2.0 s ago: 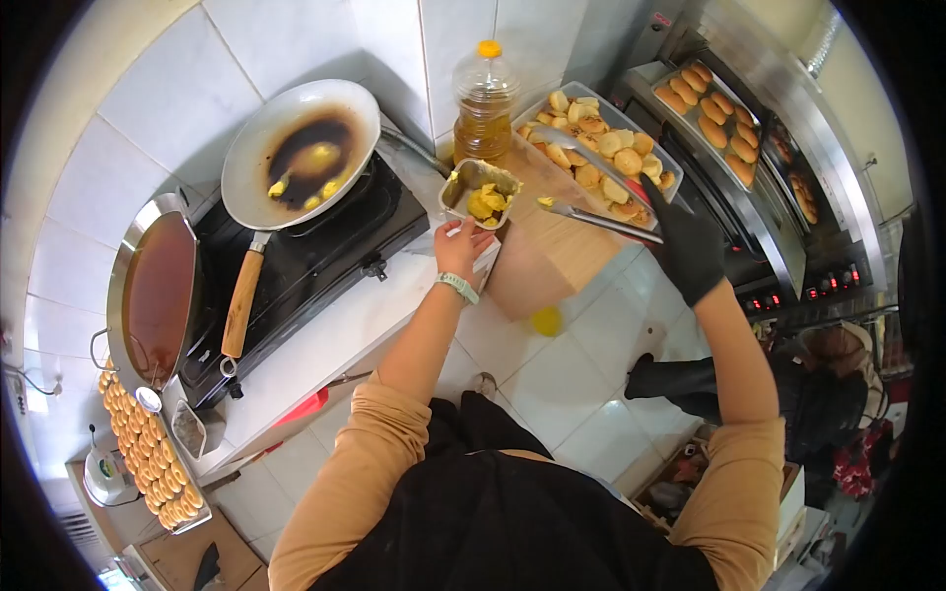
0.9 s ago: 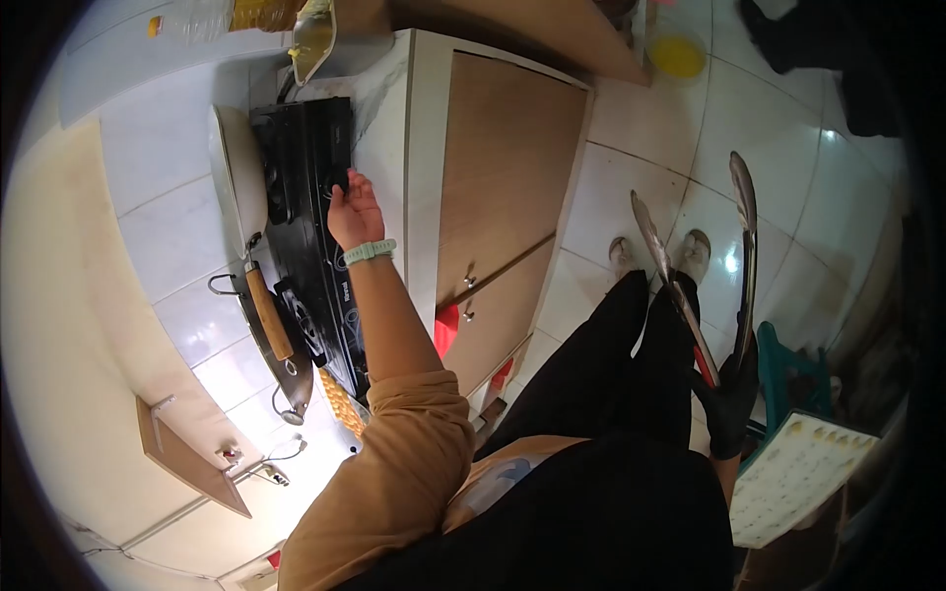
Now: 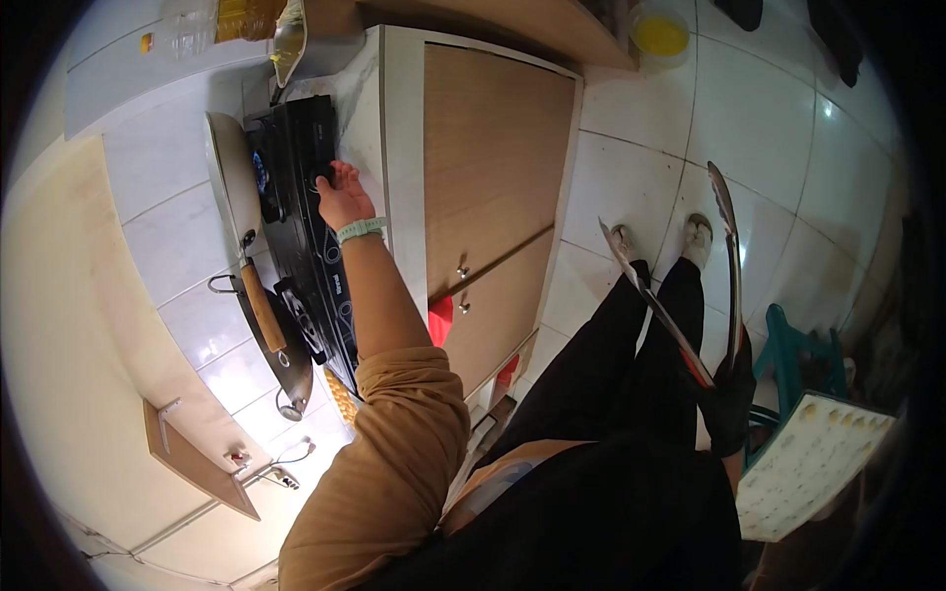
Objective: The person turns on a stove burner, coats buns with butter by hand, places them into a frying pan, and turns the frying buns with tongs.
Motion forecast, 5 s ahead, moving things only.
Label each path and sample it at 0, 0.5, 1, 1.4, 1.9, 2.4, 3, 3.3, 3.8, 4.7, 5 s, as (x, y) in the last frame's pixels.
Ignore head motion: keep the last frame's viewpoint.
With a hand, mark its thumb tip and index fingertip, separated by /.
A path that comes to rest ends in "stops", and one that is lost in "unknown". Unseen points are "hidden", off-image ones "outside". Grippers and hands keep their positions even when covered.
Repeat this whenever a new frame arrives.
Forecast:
metal tongs with red grips: (695, 288) (685, 292) (683, 286) (671, 270) (668, 285) (649, 273) (286, 152) (236, 168) (196, 109) (151, 50) (155, 71)
white frying pan with wooden handle: (234, 180) (234, 180) (234, 180) (234, 180) (234, 180) (234, 180) (232, 180) (199, 194) (217, 183) (200, 183) (197, 187)
left hand: (316, 179)/(332, 164) (318, 174)/(333, 169) (321, 175)/(333, 172) (323, 170)/(332, 171) (321, 172)/(327, 172) (331, 233)/(359, 234) (240, 328)/(242, 300) (161, 323)/(155, 309) (211, 304)/(208, 285) (207, 319)/(215, 318) (209, 313)/(214, 322)
right hand: (706, 362)/(743, 322) (697, 366)/(729, 325) (696, 367)/(736, 318) (682, 360)/(726, 304) (672, 362)/(717, 304) (662, 400)/(742, 310) (347, 298)/(337, 147) (280, 278)/(259, 162) (234, 211)/(205, 86) (179, 171)/outside (177, 214)/(189, 11)

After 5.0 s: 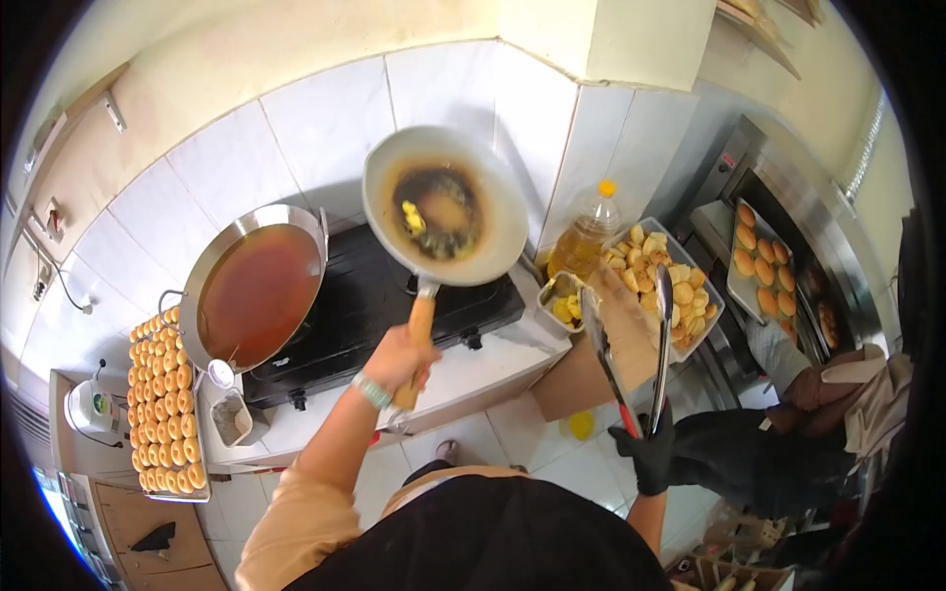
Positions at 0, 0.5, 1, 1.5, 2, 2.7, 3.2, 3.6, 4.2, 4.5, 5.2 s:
metal tongs with red grips: (634, 359) (651, 369) (666, 366) (659, 362) (642, 372) (644, 377) (654, 372) (663, 367) (645, 375) (628, 362) (507, 336)
white frying pan with wooden handle: (443, 205) (440, 248) (449, 229) (455, 178) (424, 183) (443, 271) (444, 242) (455, 223) (435, 228) stops
left hand: (443, 356)/(430, 358) (429, 399)/(420, 398) (431, 376)/(422, 371) (469, 358)/(453, 349) (423, 343)/(409, 332) (405, 384)/(396, 383) (408, 385)/(402, 379) (456, 381)/(445, 373) (431, 344)/(419, 342) (414, 329)/(416, 330) (543, 385)/(544, 387)
right hand: (611, 439)/(651, 401) (625, 448)/(671, 402) (632, 452)/(686, 402) (623, 455)/(675, 403) (618, 453)/(662, 405) (620, 452)/(661, 407) (622, 455)/(670, 406) (631, 455)/(686, 401) (614, 459)/(670, 414) (600, 439)/(654, 397) (518, 411)/(518, 385)

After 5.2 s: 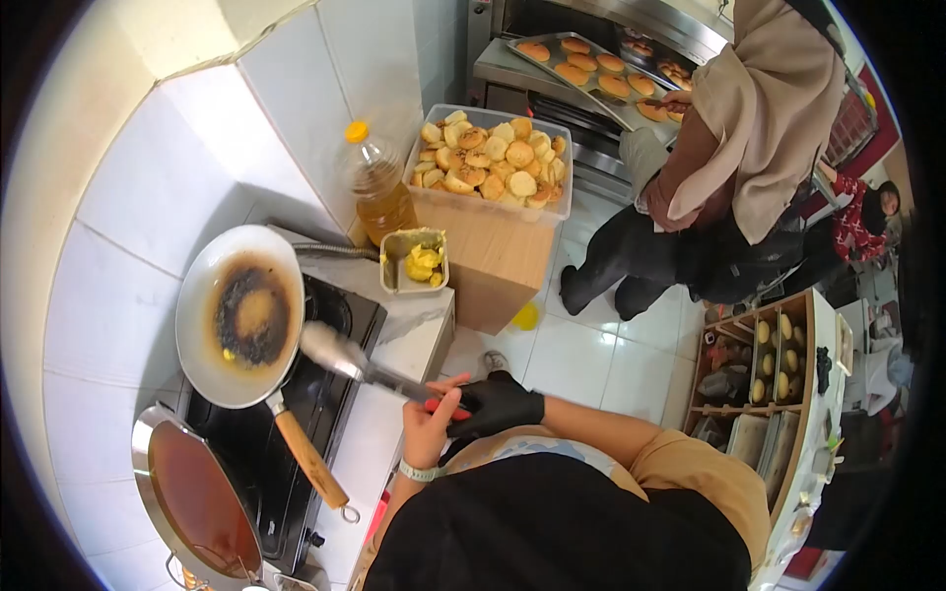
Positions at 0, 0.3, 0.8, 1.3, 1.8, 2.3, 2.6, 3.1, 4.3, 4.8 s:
metal tongs with red grips: (381, 377) (362, 342) (258, 547) outside outside (263, 474) (274, 453) outside (267, 498) (273, 517)
small golden bun: hidden (518, 183) (406, 228) (253, 308) (274, 295) (273, 283) stops
small golden bun: hidden hidden hidden hidden hidden hidden (510, 193) (260, 314) (277, 315) (277, 315)
left hand: (455, 392)/(458, 389) (426, 358)/(426, 369) (328, 532)/(331, 536) outside (308, 572)/(310, 573) (334, 456)/(334, 468) (352, 442)/(353, 452) (333, 562)/(335, 567) (344, 480)/(337, 483) (344, 495)/(339, 502)
right hand: (456, 433)/(435, 402) (525, 186)/(522, 162) (405, 230)/(388, 203) (249, 315)/(248, 313) (276, 288)/(274, 294) (520, 186)/(518, 177) (512, 199)/(519, 191) (263, 318)/(245, 302) (491, 186)/(497, 173) (510, 196)/(500, 184)

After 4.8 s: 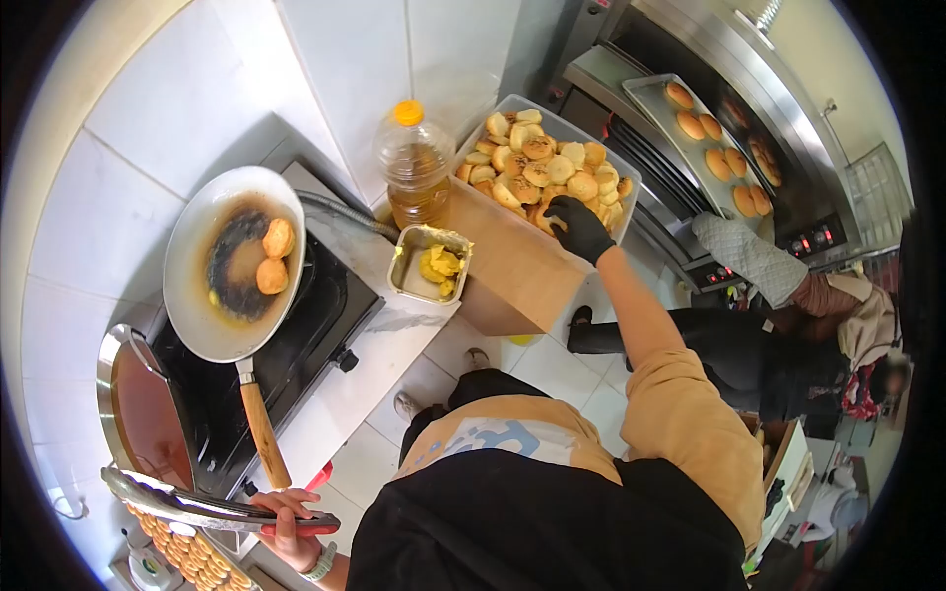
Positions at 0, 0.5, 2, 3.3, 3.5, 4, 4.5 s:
metal tongs with red grips: (216, 507) (211, 546) (210, 537) outside outside (209, 538) (240, 502)
small golden bun: (550, 219) (295, 280) (252, 303) stops
left hand: (285, 507)/(279, 505) (270, 542)/(268, 544) (269, 528)/(273, 526) (260, 580)/(266, 581) (253, 575)/(259, 575) (266, 530)/(267, 526) (329, 494)/(318, 496)
right hand: (556, 230)/(550, 213) (309, 295)/(300, 264) (505, 214)/(499, 197) (238, 218)/(241, 216) (258, 224)/(255, 227) (594, 128)/(589, 121) (579, 166)/(580, 157)

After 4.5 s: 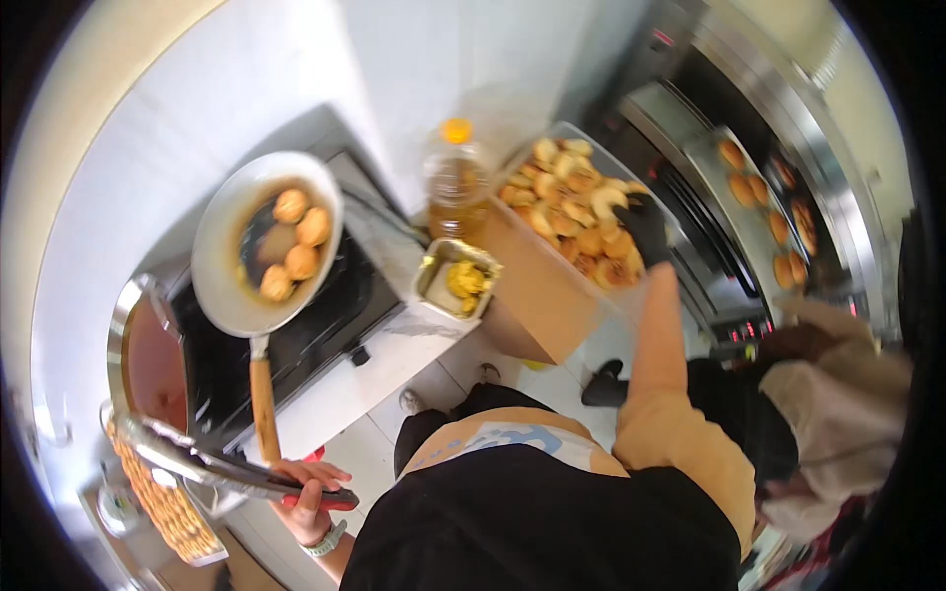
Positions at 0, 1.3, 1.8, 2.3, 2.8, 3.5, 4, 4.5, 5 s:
metal tongs with red grips: (229, 470) (186, 457) (195, 453) (189, 478) (181, 535) (168, 520) (165, 516) (165, 516) (166, 462)
small golden bun: (276, 282) (276, 282) (276, 282) (276, 282) (276, 282) (276, 282) (270, 275) (264, 205) (267, 202)
small golden bun: hidden hidden (607, 217) (578, 216) (260, 207) (277, 234) stops
left hand: (315, 481)/(304, 479) (247, 470)/(251, 467) (269, 467)/(264, 470) (263, 488)/(256, 491) (221, 525)/(223, 529) (203, 517)/(205, 519) (204, 516)/(204, 518) (203, 515)/(205, 515) (216, 480)/(219, 475)
right hand: (618, 208)/(621, 198) (658, 208)/(659, 210) (617, 221)/(609, 209) (592, 228)/(585, 218) (257, 211)/(259, 209) (265, 247)/(267, 244) (269, 289)/(269, 279) (259, 209)/(263, 206) (595, 219)/(594, 224)

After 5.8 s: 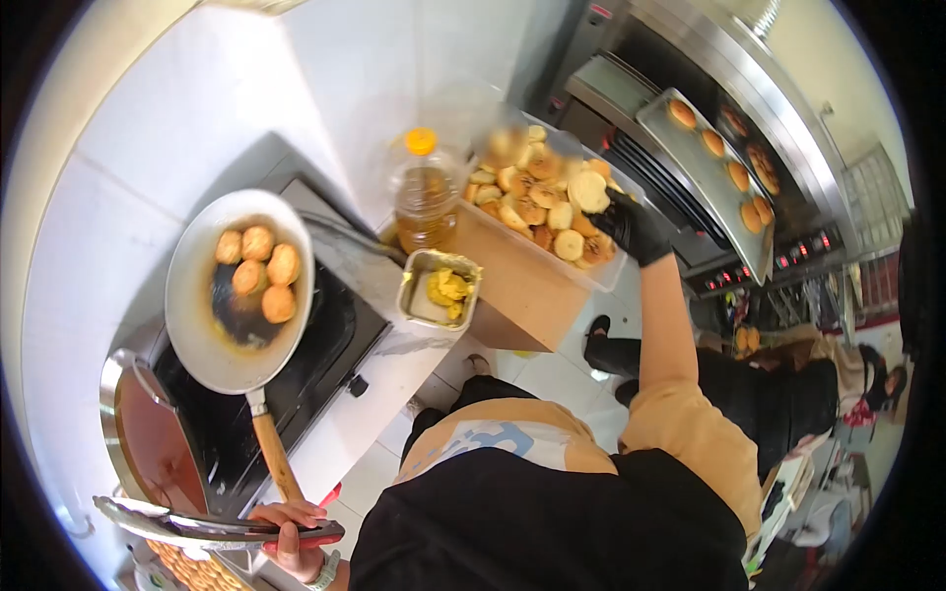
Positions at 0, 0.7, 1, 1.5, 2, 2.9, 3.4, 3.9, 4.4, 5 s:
metal tongs with red grips: (216, 527) outside outside (224, 574) (230, 503) outside outside outside (236, 532) (231, 589)
small golden bun: (588, 191) (244, 350) (239, 317) (274, 325) stops
small golden bun: hidden hidden hidden hidden (609, 213) (237, 349) (248, 349) (255, 302) stops
small golden bun: hidden hidden hidden hidden hidden hidden hidden hidden (605, 234) (302, 318)
left hand: (288, 525)/(283, 518) outside outside (274, 563)/(276, 558) (311, 502)/(305, 497) outside outside (281, 582)/(278, 579) (308, 529)/(309, 526) (297, 574)/(292, 575)
right hand: (618, 193)/(597, 185) (250, 351)/(249, 349) (244, 320)/(244, 321) (510, 164)/(501, 152) (619, 223)/(614, 202) (227, 339)/(220, 329) (239, 341)/(236, 343) (264, 285)/(254, 273) (611, 235)/(608, 225) (315, 314)/(291, 274)

